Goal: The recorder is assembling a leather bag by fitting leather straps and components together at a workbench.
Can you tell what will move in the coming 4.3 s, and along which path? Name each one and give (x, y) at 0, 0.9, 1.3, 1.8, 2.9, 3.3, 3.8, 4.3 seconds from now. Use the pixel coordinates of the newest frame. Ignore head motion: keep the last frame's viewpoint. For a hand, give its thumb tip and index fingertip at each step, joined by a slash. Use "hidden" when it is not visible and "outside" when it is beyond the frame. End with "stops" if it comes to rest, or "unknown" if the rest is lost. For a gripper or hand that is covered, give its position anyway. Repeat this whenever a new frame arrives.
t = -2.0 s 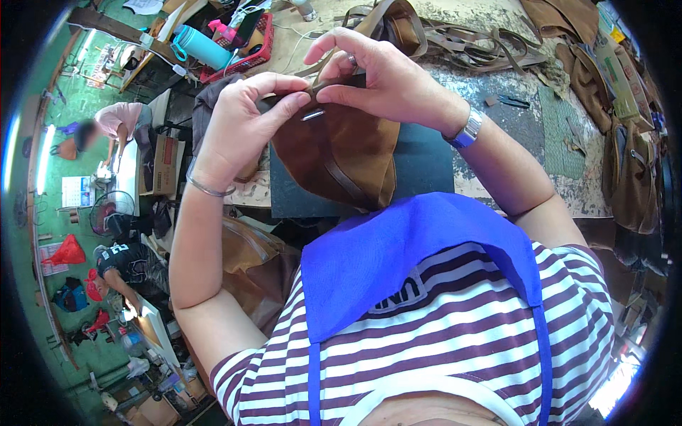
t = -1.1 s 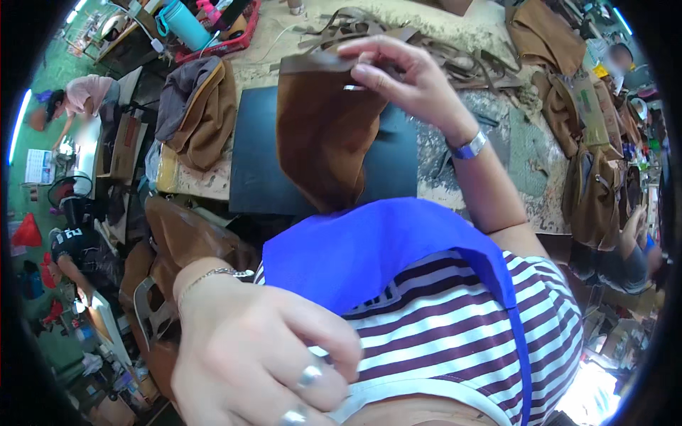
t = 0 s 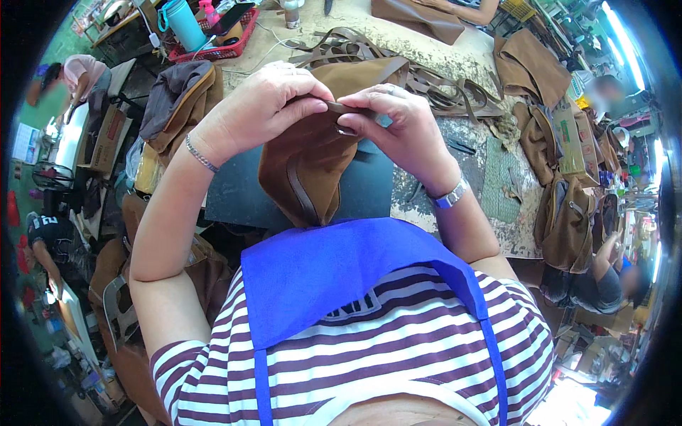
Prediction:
brown leather bag with dark trim: (313, 147) (316, 141) (284, 131) (294, 143) (291, 147) (292, 149) (297, 152) (299, 152)
left hand: (320, 111)/(323, 100) (307, 125)/(301, 91) (253, 126)/(230, 105) (297, 124)/(293, 107) (307, 129)/(303, 117) (318, 123)/(317, 107) (317, 123)/(316, 117) (341, 116)/(338, 112)
right hand: (345, 125)/(348, 106) (350, 120)/(350, 108) (340, 101)/(338, 88) (329, 119)/(328, 110) (337, 129)/(337, 119) (346, 129)/(345, 123) (358, 128)/(356, 122) (363, 133)/(364, 126)

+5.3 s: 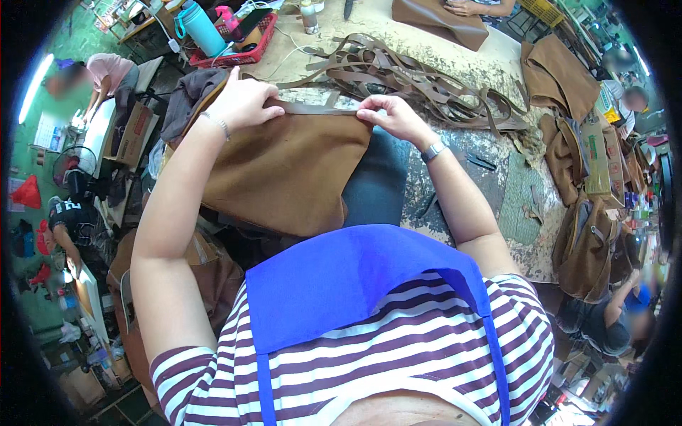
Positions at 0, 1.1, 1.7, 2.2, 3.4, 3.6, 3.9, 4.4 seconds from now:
brown leather bag with dark trim: (281, 165) (295, 170) (292, 164) (289, 165) (285, 166) stops
left hand: (277, 110)/(267, 101) (332, 125)/(330, 120) (313, 122)/(318, 107) (309, 122)/(310, 114) (298, 115)/(300, 107) (296, 114)/(297, 106) (296, 118)/(296, 110) (294, 117)/(293, 102)
right hand: (359, 115)/(359, 114) (350, 128)/(348, 122) (346, 128)/(346, 125) (337, 126)/(337, 118) (327, 120)/(329, 116) (322, 120)/(324, 113) (317, 124)/(319, 116) (309, 120)/(314, 116)

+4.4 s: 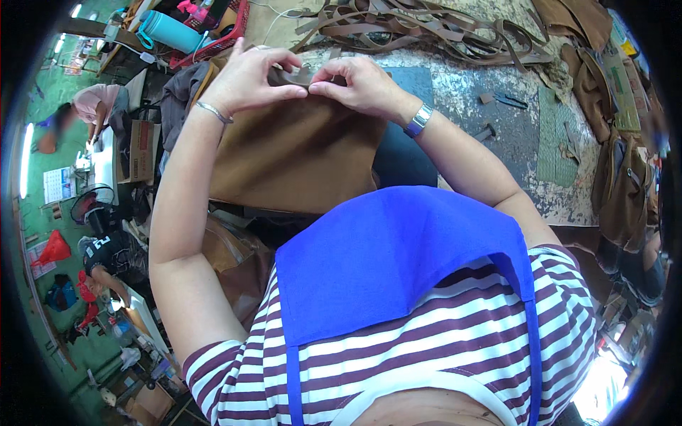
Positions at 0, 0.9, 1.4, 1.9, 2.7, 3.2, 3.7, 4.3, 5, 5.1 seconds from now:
brown leather bag with dark trim: (296, 145) (333, 131) (334, 137) (340, 134) (337, 133) (334, 135) stops
left hand: (297, 91)/(292, 75) (263, 138)/(261, 139) (275, 117)/(263, 109) (283, 113)/(278, 111) (270, 125)/(266, 120) (271, 124)/(270, 122) (260, 138)/(258, 131) (263, 137)/(261, 132) (251, 154)/(251, 147) (252, 155)/(252, 149)
right hand: (315, 91)/(319, 84) (283, 74)/(283, 71) (287, 91)/(280, 88) (292, 88)/(288, 85) (285, 96)/(284, 91) (279, 112)/(278, 106) (274, 111)/(276, 106) (265, 127)/(266, 120) (261, 131)/(264, 125) (261, 133)/(263, 127)

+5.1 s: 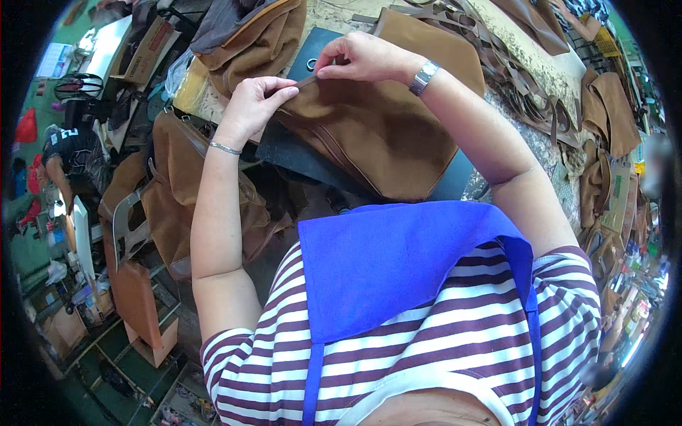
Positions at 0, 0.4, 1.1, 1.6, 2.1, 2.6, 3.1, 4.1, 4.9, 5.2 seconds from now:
brown leather bag with dark trim: (386, 113) (389, 112) (419, 126) (433, 135) (443, 139) (451, 133) (454, 135) (461, 132) (451, 144) (358, 130)
left hand: (294, 92)/(294, 87) (299, 91)/(298, 87) (338, 97)/(339, 83) (371, 115)/(369, 106) (404, 123)/(400, 110) (417, 128)/(418, 112) (429, 141)/(426, 130) (436, 151)/(433, 140) (403, 142)/(409, 91) (432, 96)/(436, 57)
right hand: (321, 75)/(322, 70) (310, 89)/(313, 83) (383, 88)/(381, 81) (397, 115)/(397, 105) (419, 127)/(419, 114) (453, 129)/(451, 123) (452, 145)/(449, 134) (473, 149)/(471, 141) (461, 132)/(467, 125) (474, 101)/(478, 95)

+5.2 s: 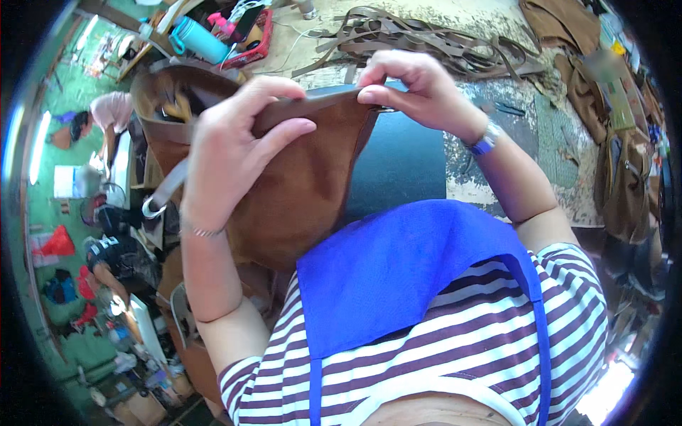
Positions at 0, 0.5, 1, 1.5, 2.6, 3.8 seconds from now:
brown leather bag with dark trim: (277, 170) (320, 158) (324, 162) (326, 164) stops
left hand: (309, 121)/(296, 94) (359, 108)/(355, 96) (361, 120)/(357, 114) (366, 122)/(362, 116) (360, 123)/(359, 117) (360, 125)/(360, 111)
right hand: (363, 98)/(365, 91) (384, 109)/(378, 107) (386, 123)/(379, 121) (382, 125)/(378, 124) (386, 126)/(382, 124) (377, 126)/(371, 114)

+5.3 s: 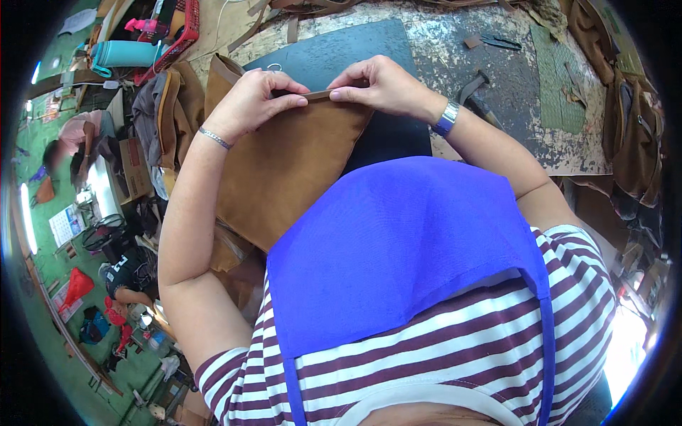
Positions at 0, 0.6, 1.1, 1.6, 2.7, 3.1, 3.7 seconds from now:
brown leather bag with dark trim: (283, 158) (285, 159) (277, 129) (325, 120) (339, 105) (341, 107) (337, 113)
left hand: (303, 100)/(301, 93) (306, 103)/(303, 101) (227, 76)/(214, 76) (257, 113)/(244, 113) (287, 50)/(280, 46) (289, 52)/(282, 50) (290, 55)/(284, 55)
right hand: (335, 97)/(332, 91) (324, 102)/(324, 98) (302, 36)/(304, 32) (286, 39)/(288, 36) (295, 27)/(288, 25) (298, 31)/(293, 30) (293, 43)/(291, 37)

